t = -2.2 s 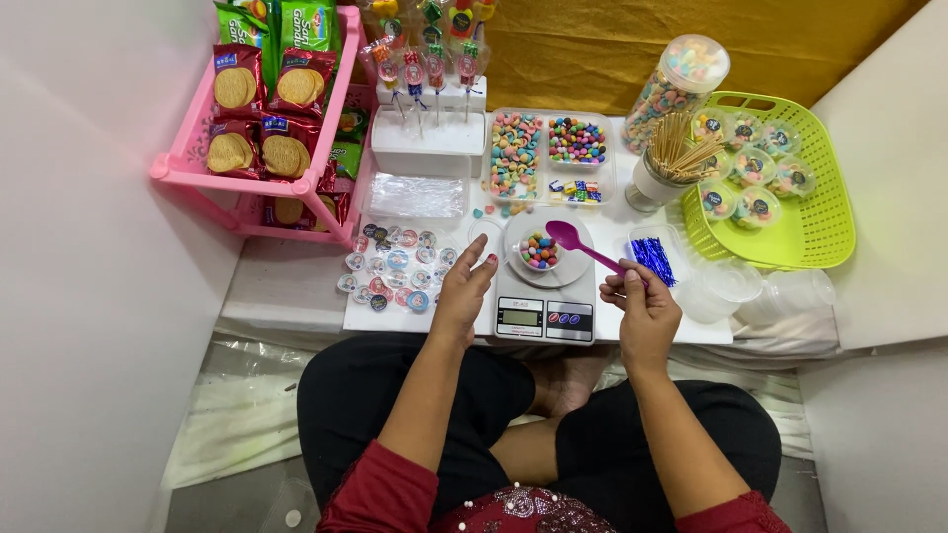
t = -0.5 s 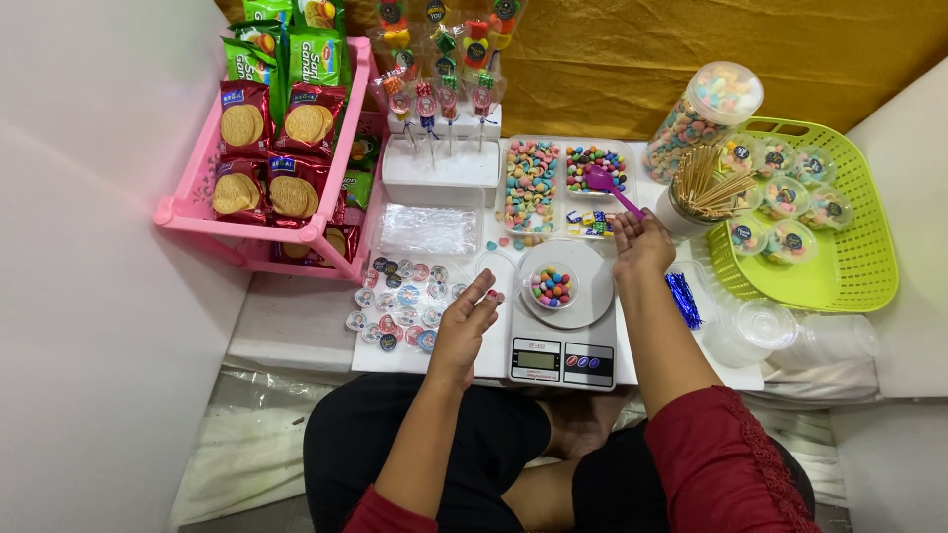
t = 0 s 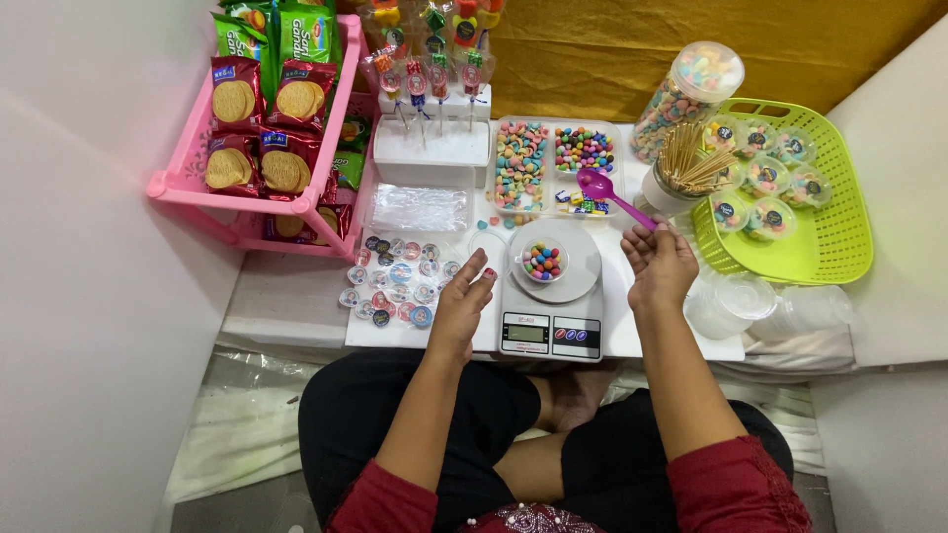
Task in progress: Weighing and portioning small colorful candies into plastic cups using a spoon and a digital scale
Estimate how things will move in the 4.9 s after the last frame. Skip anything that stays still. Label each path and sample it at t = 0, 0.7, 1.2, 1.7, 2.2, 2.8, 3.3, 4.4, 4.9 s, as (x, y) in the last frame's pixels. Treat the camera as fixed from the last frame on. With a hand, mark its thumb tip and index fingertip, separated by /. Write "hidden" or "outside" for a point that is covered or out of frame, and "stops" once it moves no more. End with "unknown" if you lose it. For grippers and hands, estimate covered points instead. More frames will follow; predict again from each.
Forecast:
purple plastic spoon: (612, 197) (583, 273) (573, 268) (603, 197) (587, 175) stops
left hand: (491, 273)/(478, 251) (497, 282)/(482, 256) (495, 282)/(484, 257) (496, 288)/(467, 248) (511, 290)/(485, 250) (536, 302)/(535, 268) (533, 281)/(533, 258) (531, 279)/(529, 241) (532, 277)/(527, 240)
right hand: (660, 226)/(656, 219) (630, 307)/(623, 293) (619, 300)/(611, 287) (637, 221)/(630, 207) (606, 214)/(622, 189) (597, 226)/(593, 218) (553, 264)/(562, 253) (561, 254)/(561, 254) (560, 250)/(560, 250)

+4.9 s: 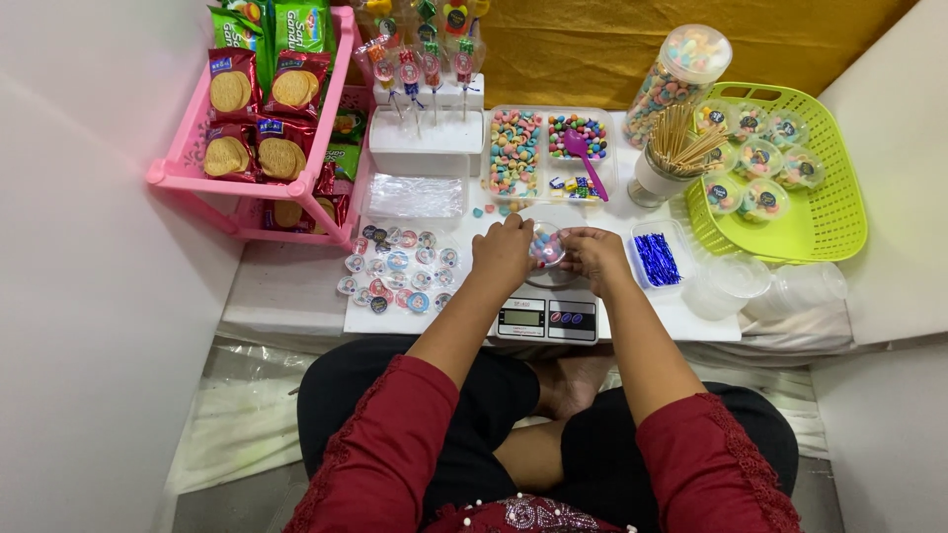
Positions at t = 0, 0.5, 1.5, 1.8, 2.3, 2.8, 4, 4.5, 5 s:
left hand: (534, 262)/(528, 226) (534, 260)/(529, 225) (539, 264)/(528, 223) (549, 266)/(541, 218) (556, 264)/(539, 213) (552, 264)/(538, 207) (561, 270)/(540, 206) (564, 270)/(542, 209) (550, 273)/(537, 228)

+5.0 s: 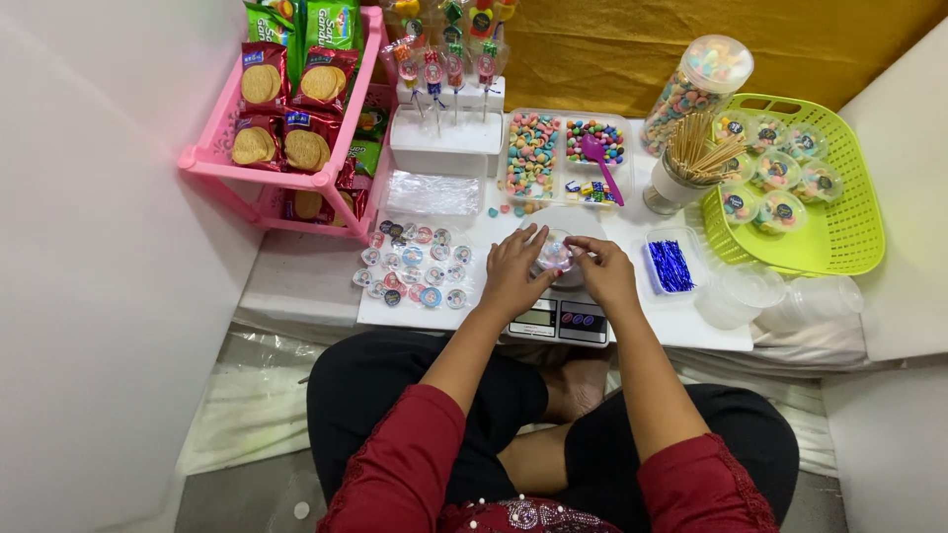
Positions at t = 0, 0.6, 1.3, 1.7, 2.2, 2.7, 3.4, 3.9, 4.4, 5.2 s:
round black sticker: (391, 298) (391, 298) (391, 298) (391, 298) (391, 298) hidden hidden (558, 254) stops
left hand: (559, 273)/(548, 228) (450, 247)/(447, 237) (444, 268)/(444, 265) (401, 250)/(400, 237) (400, 275)/(409, 270) (402, 277)/(400, 267) (404, 275)/(405, 268) (445, 254)/(439, 241) (545, 249)/(545, 240) (542, 250)/(546, 244)
right hand: (574, 250)/(567, 238) (548, 279)/(541, 266) (470, 310)/(467, 296) (468, 306)/(463, 294) (433, 299)/(425, 289) (407, 305)/(405, 295) (440, 312)/(436, 309) (567, 259)/(566, 250) (567, 243)/(561, 238) (568, 247)/(564, 237)

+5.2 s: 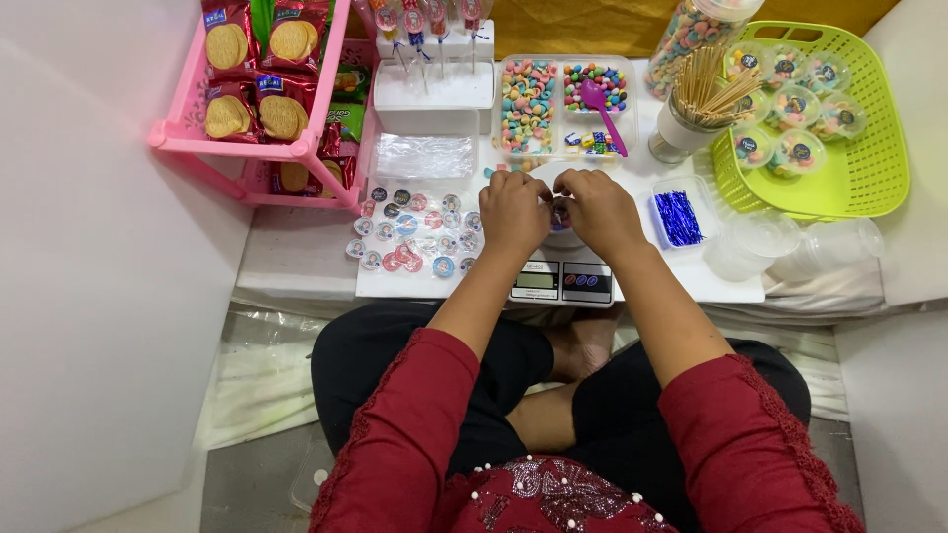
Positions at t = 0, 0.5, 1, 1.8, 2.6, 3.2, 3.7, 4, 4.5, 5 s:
clear lidded plastic cup filled with candies: (558, 215) (560, 214) (555, 216) (551, 213) (865, 150) (838, 173) (839, 165) (846, 162) stops
round black sticker: (561, 211) (561, 214) (562, 213) (555, 212) (870, 147) (843, 169) (843, 165) (849, 160) stops
left hand: (542, 207)/(545, 201) (544, 208)/(542, 186) (560, 230)/(542, 188) (511, 186)/(500, 174) (502, 202)/(503, 194) (505, 201)/(502, 192) (505, 203)/(504, 194) (507, 206)/(505, 195) (502, 208)/(503, 198) (486, 201)/(494, 172)
right hand: (569, 202)/(564, 191) (579, 205)/(561, 203) (589, 207)/(568, 206) (572, 206)/(577, 206) (890, 158)/(898, 160) (860, 180)/(870, 179) (851, 193)/(874, 167) (880, 139)/(897, 129) (841, 239)/(870, 211) (867, 236)/(893, 206)

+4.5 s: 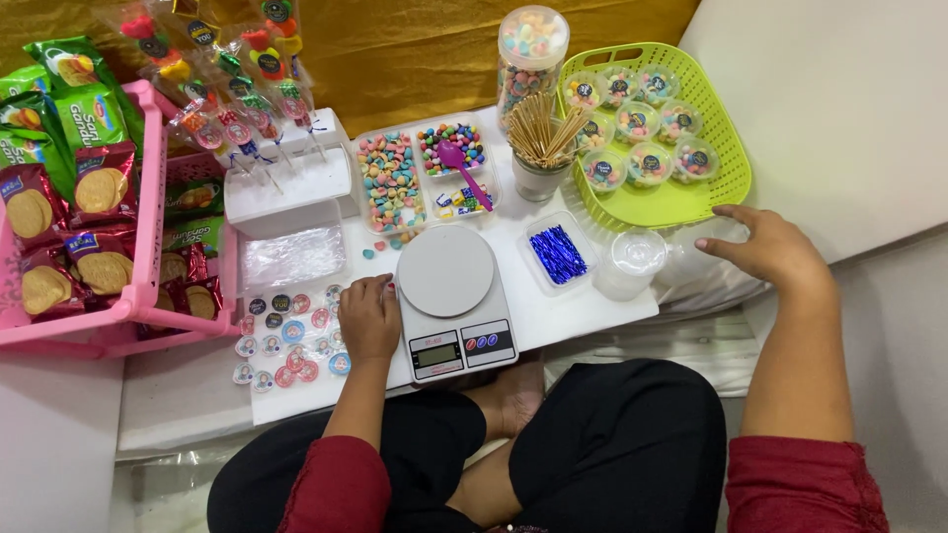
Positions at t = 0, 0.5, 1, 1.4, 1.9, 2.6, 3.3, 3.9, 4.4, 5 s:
clear plastic cup with hinged lid: hidden (736, 235) (517, 279) (439, 303) (425, 277) (431, 272) (436, 272) (431, 274) (438, 271) (438, 269)
left hand: (387, 290)/(388, 277) (364, 292)/(367, 259) (343, 296)/(346, 266) (399, 325)/(381, 279) (381, 275)/(376, 277) (375, 269)/(379, 271) (382, 258)/(384, 253) (429, 293)/(391, 241) (414, 300)/(392, 255) (406, 308)/(388, 263)
right hand: (698, 245)/(717, 210) (716, 240)/(730, 205) (546, 269)/(525, 262) (460, 266)/(465, 293) (448, 286)/(464, 256) (391, 339)/(386, 343) (438, 295)/(429, 260) (433, 292)/(433, 248) (484, 212)/(489, 189) (483, 201)/(495, 191)

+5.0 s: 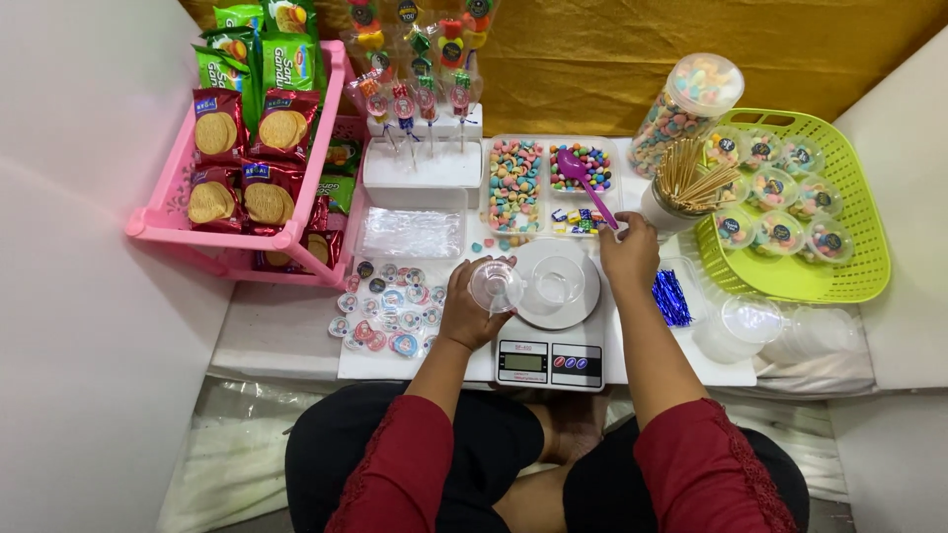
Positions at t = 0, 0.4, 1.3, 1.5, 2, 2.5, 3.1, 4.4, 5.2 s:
purple plastic spoon: (587, 185) (587, 185) (597, 171) (598, 174) (594, 181) (605, 182) (606, 264) (592, 174) (600, 269)
right hand: (604, 229)/(617, 221) (614, 228)/(620, 224) (619, 175)/(611, 167) (624, 179)/(615, 173) (627, 198)/(624, 190) (650, 208)/(646, 199) (672, 247)/(661, 248) (631, 194)/(629, 187) (654, 261)/(642, 263)

